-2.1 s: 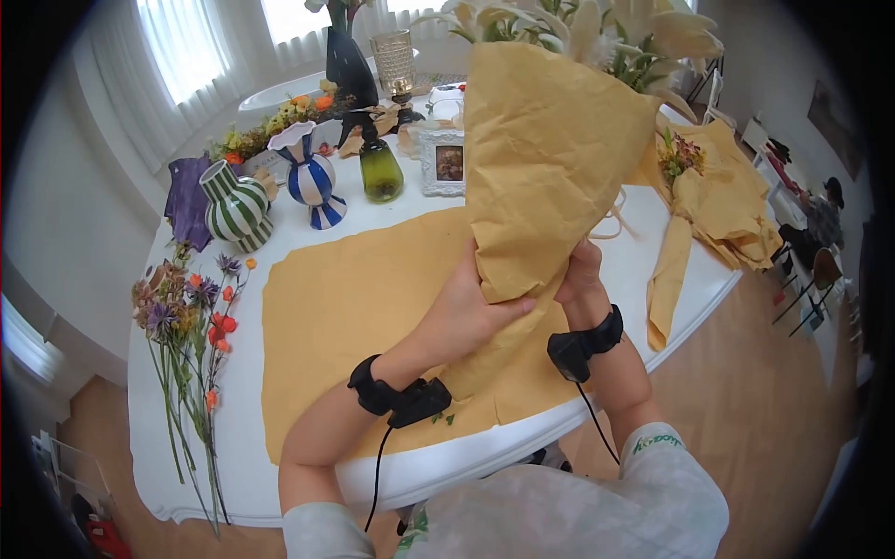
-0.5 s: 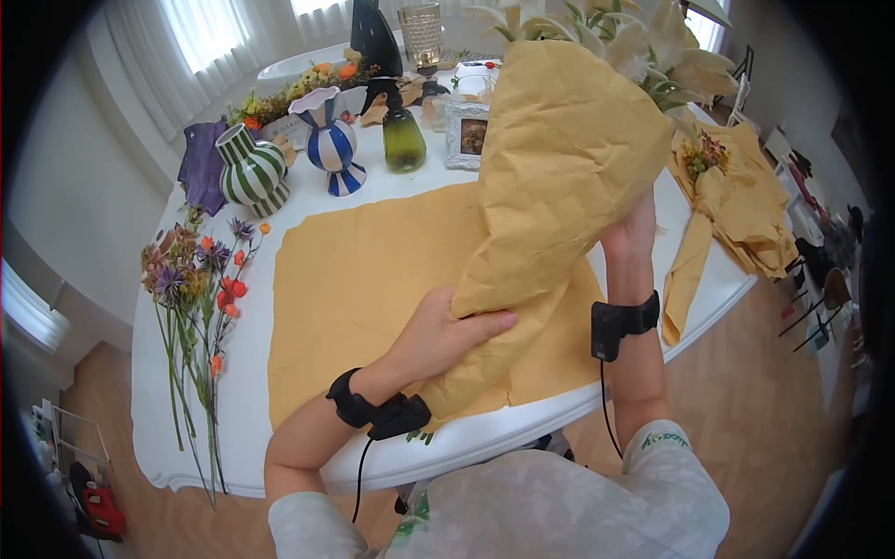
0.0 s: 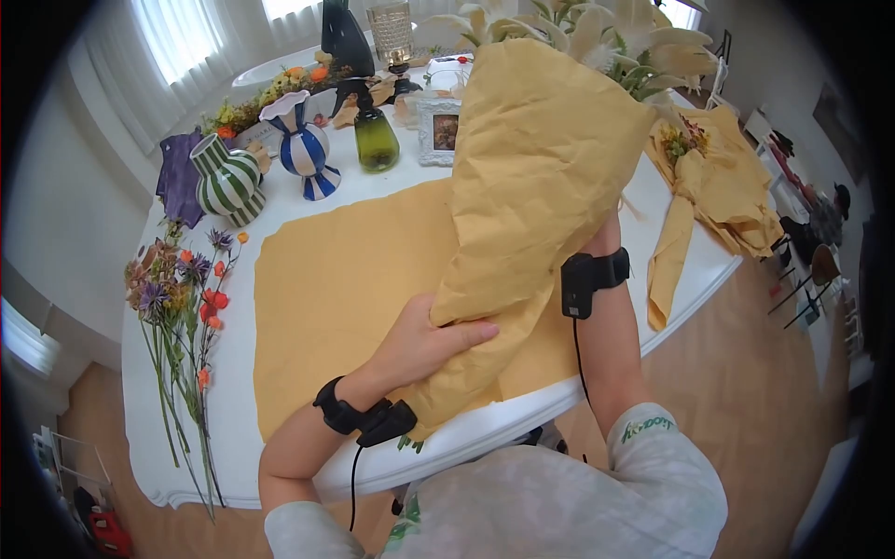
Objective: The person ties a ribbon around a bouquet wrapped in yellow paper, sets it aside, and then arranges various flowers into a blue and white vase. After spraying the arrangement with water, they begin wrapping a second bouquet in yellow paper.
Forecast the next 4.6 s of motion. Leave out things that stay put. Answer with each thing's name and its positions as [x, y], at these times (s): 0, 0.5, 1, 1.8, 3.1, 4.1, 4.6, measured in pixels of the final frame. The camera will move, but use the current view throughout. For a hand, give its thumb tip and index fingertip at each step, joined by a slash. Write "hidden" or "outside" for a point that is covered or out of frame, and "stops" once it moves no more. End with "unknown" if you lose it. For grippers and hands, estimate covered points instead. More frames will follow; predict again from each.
lily bouquet wrapped in yellow paper: [534, 196] [454, 161] [491, 190] [461, 243] [455, 254] [425, 215] [402, 225]
thin beige ribbon: hidden [578, 189] [578, 189] [578, 189] [604, 177] [476, 316] [430, 297]
left hand: [495, 328]/[502, 300] [455, 289]/[455, 268] [459, 298]/[438, 260] [448, 338]/[452, 305] [437, 346]/[439, 326] [426, 332]/[427, 294] [412, 327]/[414, 288]
right hand: [606, 146]/[568, 130] [572, 160]/[503, 161] [567, 172]/[514, 152] [532, 201]/[480, 204] [619, 145]/[623, 147] [442, 304]/[442, 317] [473, 330]/[461, 338]

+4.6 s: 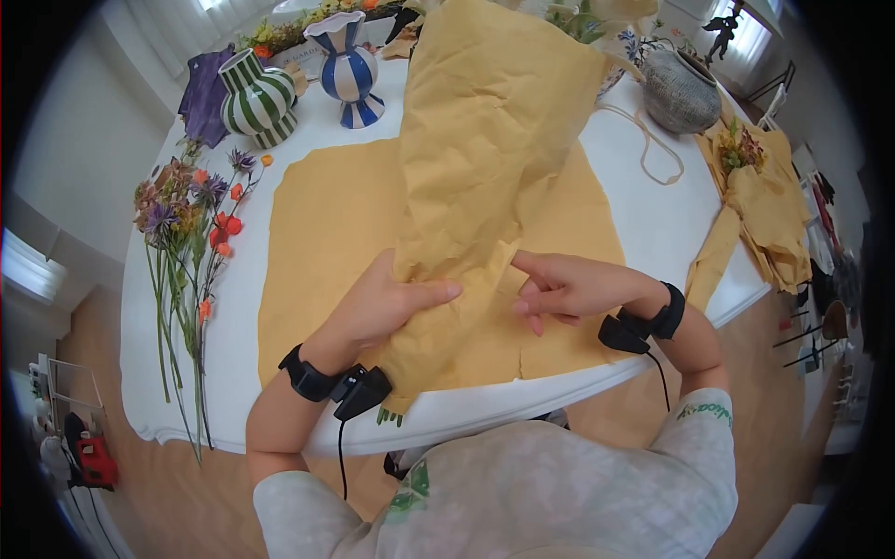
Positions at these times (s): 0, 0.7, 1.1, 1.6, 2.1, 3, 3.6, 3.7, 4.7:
lily bouquet wrapped in yellow paper: [482, 168] [526, 230] [523, 244] stops
thin beige ribbon: [515, 266] [444, 230] [448, 222] [463, 217] [497, 248] [504, 235] [509, 282] [508, 283] [517, 274]
left hand: [460, 288]/[466, 243] [464, 315]/[467, 289] [472, 319]/[471, 290] [452, 223]/[461, 225] [495, 240]/[502, 233] [509, 242]/[517, 264] [515, 282]/[520, 278] [515, 285]/[518, 284] [516, 272]/[512, 263]
right hand: [524, 302]/[506, 307] [569, 260]/[574, 255] [492, 224]/[508, 226] [484, 221]/[503, 222] [509, 196]/[511, 199] [551, 243]/[555, 226] [550, 255]/[538, 262] [538, 264]/[523, 266] [538, 277]/[541, 280]

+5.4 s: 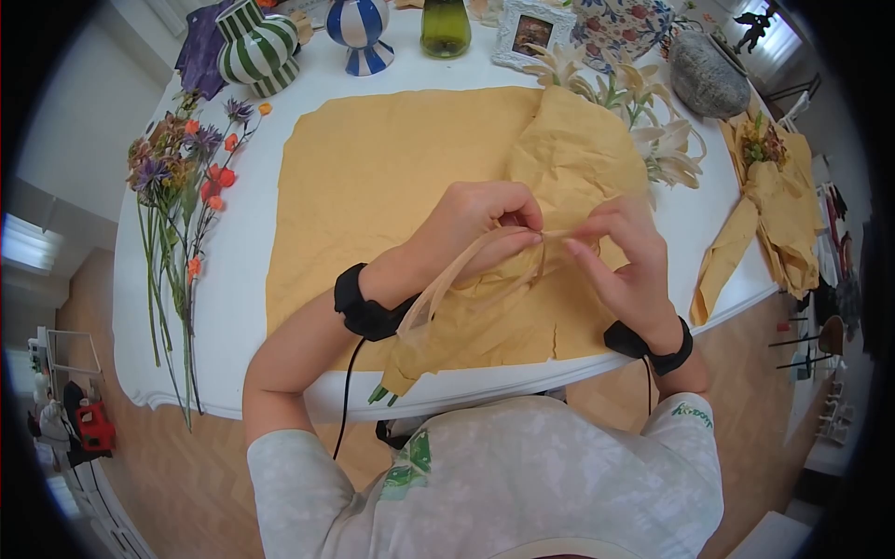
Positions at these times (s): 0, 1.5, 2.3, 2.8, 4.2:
lily bouquet wrapped in yellow paper: [559, 204] [559, 204] [559, 204] [559, 204] [581, 194]
thin beige ribbon: [543, 240] [563, 230] [557, 234] [526, 241] [541, 224]
left hand: [535, 238]/[529, 227] [557, 239]/[566, 230] [562, 237]/[560, 250] [498, 201]/[503, 222] [500, 206]/[517, 225]
right hand: [581, 236]/[590, 222] [570, 194]/[539, 184] [584, 253]/[568, 235] [622, 299]/[622, 306] [526, 248]/[502, 236]

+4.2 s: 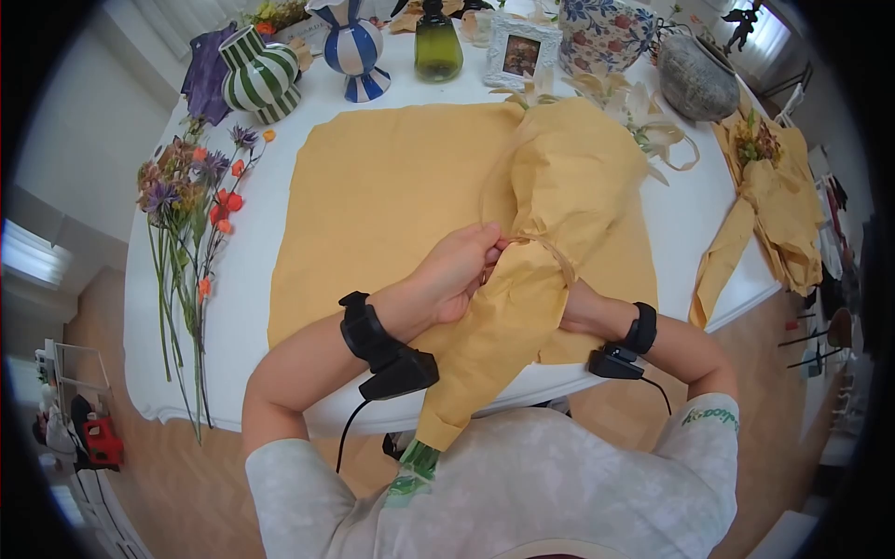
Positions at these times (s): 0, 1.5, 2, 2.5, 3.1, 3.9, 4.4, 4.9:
lily bouquet wrapped in yellow paper: [559, 210] [578, 214] stops
thin beige ribbon: [531, 240] [510, 255] [532, 278] [518, 234] [507, 233] [545, 261] [544, 259] [548, 249]
left hand: [492, 224]/[508, 242] [479, 235]/[483, 215] [473, 218]/[479, 200] [508, 234]/[499, 197] [518, 232]/[522, 225] [537, 244]/[544, 253] [534, 264]/[532, 258] [537, 257]/[535, 244]
right hand: [518, 263]/[496, 254] [555, 246]/[555, 250] [638, 284]/[629, 300] [511, 187]/[508, 196] [499, 187]/[500, 186] [574, 277]/[565, 263] [573, 270]/[562, 269] [561, 248]/[555, 247]

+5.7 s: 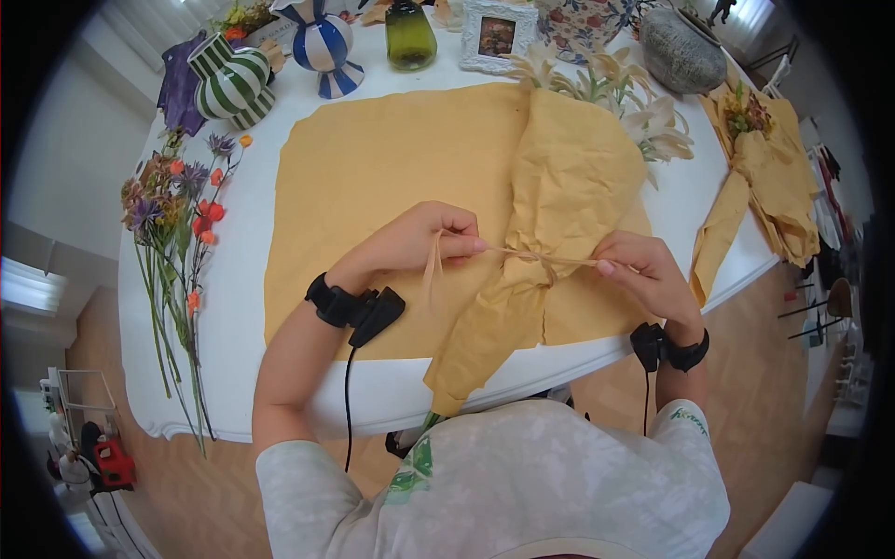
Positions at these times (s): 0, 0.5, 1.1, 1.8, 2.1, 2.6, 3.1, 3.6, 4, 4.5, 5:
left hand: [486, 246]/[463, 258] [530, 233]/[528, 250] [521, 250]/[534, 240] [523, 251]/[522, 247] [533, 254]/[532, 249] [532, 239]/[535, 239] [538, 252]/[538, 250] [535, 249]/[537, 222] [525, 259]/[528, 202] [522, 255]/[527, 239] [532, 256]/[526, 262]
right hand: [601, 267]/[600, 269] [570, 253]/[558, 247] [565, 248]/[554, 223] [574, 236]/[560, 234] [575, 224]/[563, 233] [577, 253]/[569, 252] [580, 207]/[572, 201] [546, 258]/[546, 243] [545, 256]/[545, 245] [547, 254]/[551, 249] [547, 259]/[552, 251]

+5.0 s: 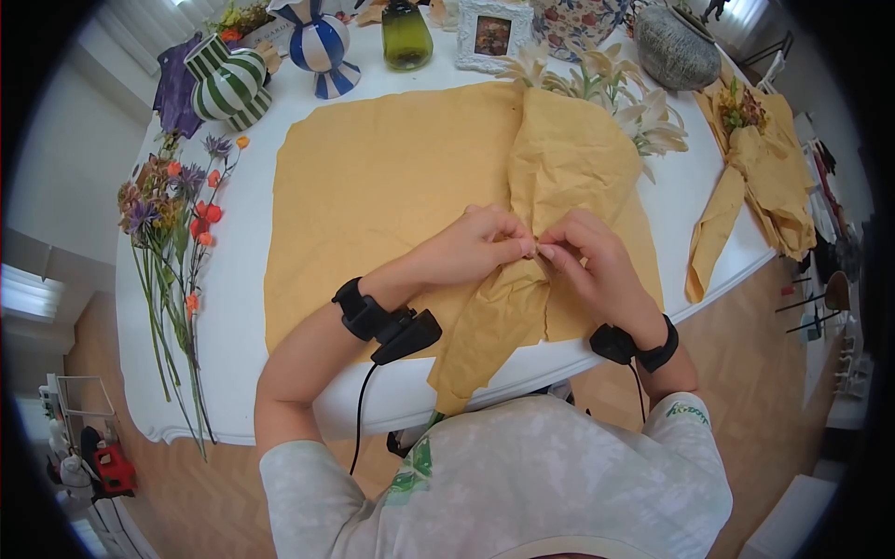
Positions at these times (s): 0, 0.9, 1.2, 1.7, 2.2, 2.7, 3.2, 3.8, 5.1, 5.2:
left hand: [532, 252]/[526, 258] [523, 247]/[523, 235] [519, 260]/[521, 247] [526, 258]/[521, 249] [517, 267]/[508, 267] [505, 259]/[500, 254] [527, 254]/[513, 255] [525, 219]/[521, 216] [517, 255]/[512, 253] [518, 255]/[514, 253]
right hand: [548, 254]/[552, 246] [547, 255]/[552, 250] [546, 253]/[547, 250] [549, 254]/[549, 252] [552, 263]/[555, 261] [562, 268]/[567, 263] [566, 260]/[570, 259] [563, 266]/[567, 257] [563, 252]/[565, 242] [563, 260]/[566, 248]

